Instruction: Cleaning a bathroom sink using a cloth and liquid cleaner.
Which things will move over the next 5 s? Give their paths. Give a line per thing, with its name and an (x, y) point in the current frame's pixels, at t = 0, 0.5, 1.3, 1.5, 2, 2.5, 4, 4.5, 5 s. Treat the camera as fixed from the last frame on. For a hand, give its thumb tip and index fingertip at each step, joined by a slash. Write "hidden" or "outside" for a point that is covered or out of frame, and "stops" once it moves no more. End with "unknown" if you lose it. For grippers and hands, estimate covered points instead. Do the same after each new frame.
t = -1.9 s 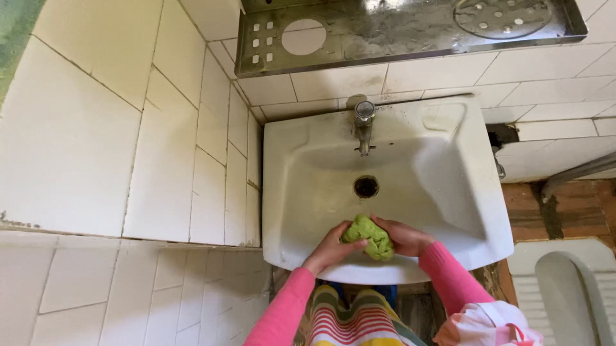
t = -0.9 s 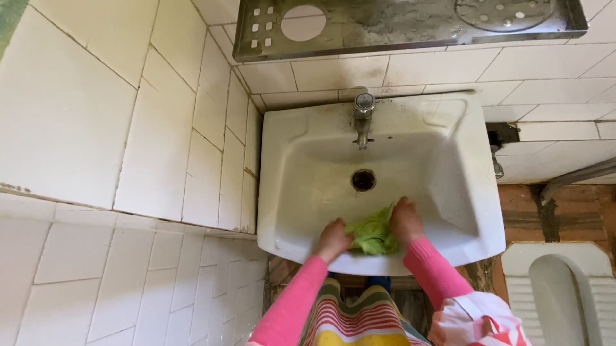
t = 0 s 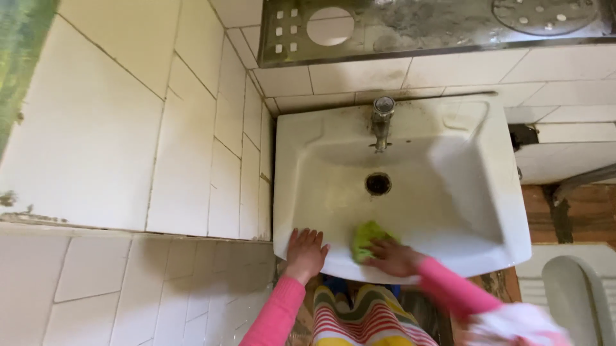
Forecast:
green cloth: (372, 242) (389, 233) (397, 222) (394, 222) (417, 225) (385, 225) (423, 257) (487, 104) (446, 100)
left hand: (328, 246)/(320, 232) (344, 237)/(338, 228) (339, 242)/(337, 239) (340, 241)/(337, 237) (342, 242)/(339, 238) (343, 241)/(338, 236) (395, 235)/(387, 233) (374, 238)/(368, 243) (360, 237)/(356, 241)
right hand: (364, 263)/(363, 252) (373, 245)/(381, 228) (388, 241)/(398, 224) (366, 241)/(371, 227) (383, 232)/(403, 220) (363, 240)/(378, 232) (423, 286)/(420, 264) (470, 128)/(479, 106) (438, 120)/(442, 99)

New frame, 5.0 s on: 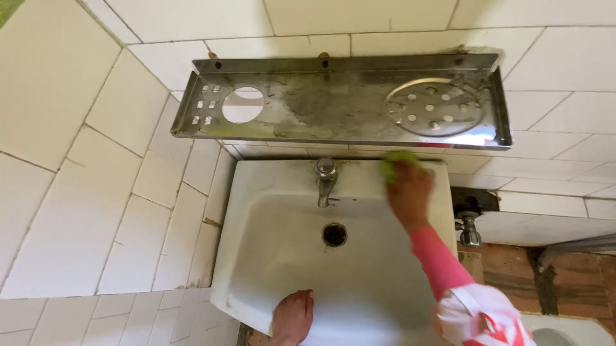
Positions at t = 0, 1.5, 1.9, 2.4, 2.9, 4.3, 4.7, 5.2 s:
green cloth: (398, 164) (330, 204) (362, 224) (410, 216) (296, 249) (260, 277) outside (230, 299)
left hand: (308, 294)/(307, 296) (262, 286)/(265, 279) (264, 290)/(267, 281) (263, 293)/(267, 285) (251, 291)/(257, 271) (242, 281)/(244, 261) (269, 303)/(270, 275) (274, 313)/(273, 282)
right hand: (390, 183)/(394, 163) (341, 223)/(327, 211) (352, 221)/(358, 211) (418, 202)/(435, 210) (295, 276)/(291, 262) (255, 317)/(251, 296) (427, 344)/(448, 341) (277, 308)/(269, 294)

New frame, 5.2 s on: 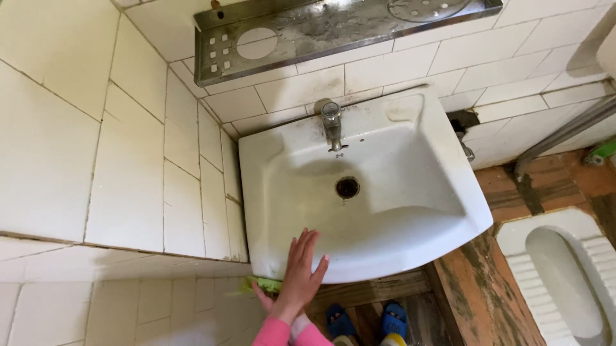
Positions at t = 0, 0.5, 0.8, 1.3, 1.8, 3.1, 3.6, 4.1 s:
green cloth: (267, 285) (513, 210) (478, 173) (382, 109) (397, 149) (592, 36) outside outside
left hand: (327, 257)/(316, 232) (339, 263)/(330, 240) (371, 241)/(360, 219) (371, 201)/(355, 192) (381, 167)/(394, 174) (577, 46)/(534, 29) outside outside
right hand: (315, 277)/(302, 269) (505, 212)/(503, 209) (476, 167)/(465, 178) (370, 137)/(367, 118) (409, 171)/(393, 158) outside/(577, 7) outside outside

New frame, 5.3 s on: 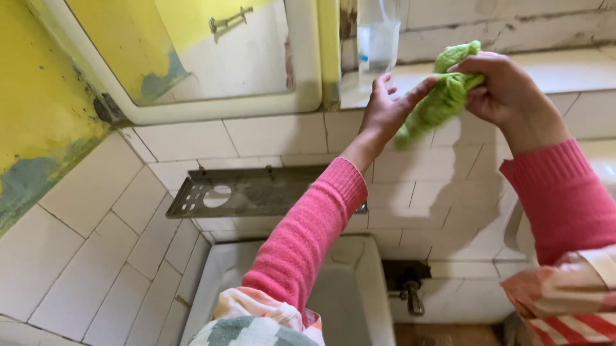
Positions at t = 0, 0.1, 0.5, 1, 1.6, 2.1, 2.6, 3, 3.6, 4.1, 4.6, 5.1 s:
green cloth: (443, 94) (428, 137) (319, 289) (302, 278) (301, 276) (297, 268) (303, 300) (297, 268) (307, 264) (307, 278) (303, 281) (301, 278)
chrome tap knob: (278, 223) (278, 223) (278, 223) (297, 227) (300, 228) (300, 228) (300, 228) (300, 228) (300, 228) (300, 228) (295, 226) (292, 223)
left hand: (429, 86)/(387, 75) (413, 107)/(408, 104) (311, 281)/(316, 274) (298, 270)/(298, 268) (302, 271)/(305, 271) (286, 260)/(304, 270) (301, 265)/(302, 272) (306, 279)/(303, 282) (289, 254)/(297, 265) (299, 260)/(298, 267) (294, 257)/(299, 264) (292, 253)/(301, 265)
right hand: (462, 62)/(459, 62) (441, 98)/(426, 83) (325, 277)/(324, 263) (306, 231)/(299, 223) (309, 253)/(310, 256) (286, 267)/(292, 259) (310, 270)/(310, 274) (299, 273)/(301, 262) (302, 263)/(309, 264) (300, 252)/(316, 247) (283, 231)/(288, 219) (291, 232)/(290, 226)

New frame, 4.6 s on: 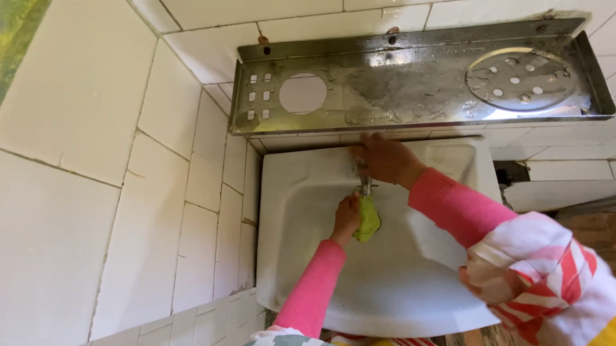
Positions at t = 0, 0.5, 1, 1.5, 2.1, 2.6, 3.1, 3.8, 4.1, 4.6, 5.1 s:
green cloth: (366, 219) (367, 217) (367, 223) (364, 222) (371, 222) (356, 214) (362, 217) (368, 221) (371, 230) (364, 216) (371, 211)
left hand: (356, 193)/(358, 199) (357, 189)/(364, 201) (353, 198)/(365, 207) (355, 212)/(368, 215) (371, 205)/(362, 198) (358, 213)/(359, 206) (348, 209)/(355, 209) (368, 202)/(362, 211) (361, 201)/(363, 211) (364, 204)/(364, 201) (364, 201)/(364, 208)
right hand: (357, 165)/(361, 147) (368, 166)/(364, 157) (379, 196)/(369, 202) (354, 213)/(356, 202) (373, 196)/(367, 197) (364, 206)/(363, 207) (372, 206)/(371, 202) (376, 205)/(374, 206) (374, 198)/(381, 201) (369, 196)/(374, 190) (385, 197)/(386, 194)

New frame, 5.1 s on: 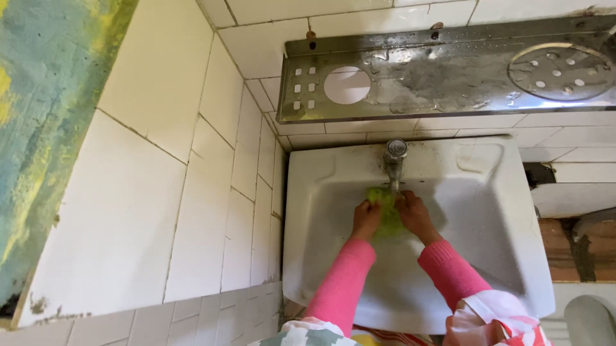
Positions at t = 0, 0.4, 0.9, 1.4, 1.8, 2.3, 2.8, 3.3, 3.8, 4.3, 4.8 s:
green cloth: (386, 211) (392, 219) (381, 225) (379, 230) (377, 229) (376, 230) (364, 231) (372, 230) (393, 233) (398, 241) (400, 263)
chrome tap knob: (397, 149) (397, 149) (397, 149) (389, 158) (391, 160) (392, 160) (389, 160) (395, 158) stops
left hand: (379, 201)/(379, 208) (387, 215)/(395, 210) (374, 212)/(376, 214) (373, 208)/(378, 216) (370, 207)/(375, 213) (363, 208)/(371, 215) (348, 216)/(363, 215) (355, 213)/(367, 216) (399, 256)/(391, 226) (377, 238)/(385, 226) (376, 250)/(382, 239)
right hand: (401, 198)/(401, 195) (395, 203)/(391, 205) (395, 203)/(397, 197) (382, 158)/(401, 164) (389, 163)/(403, 165) (386, 179)/(377, 167) (386, 170)/(377, 166) (393, 243)/(378, 209) (403, 225)/(397, 215) (399, 253)/(400, 249) (393, 271)/(392, 263)

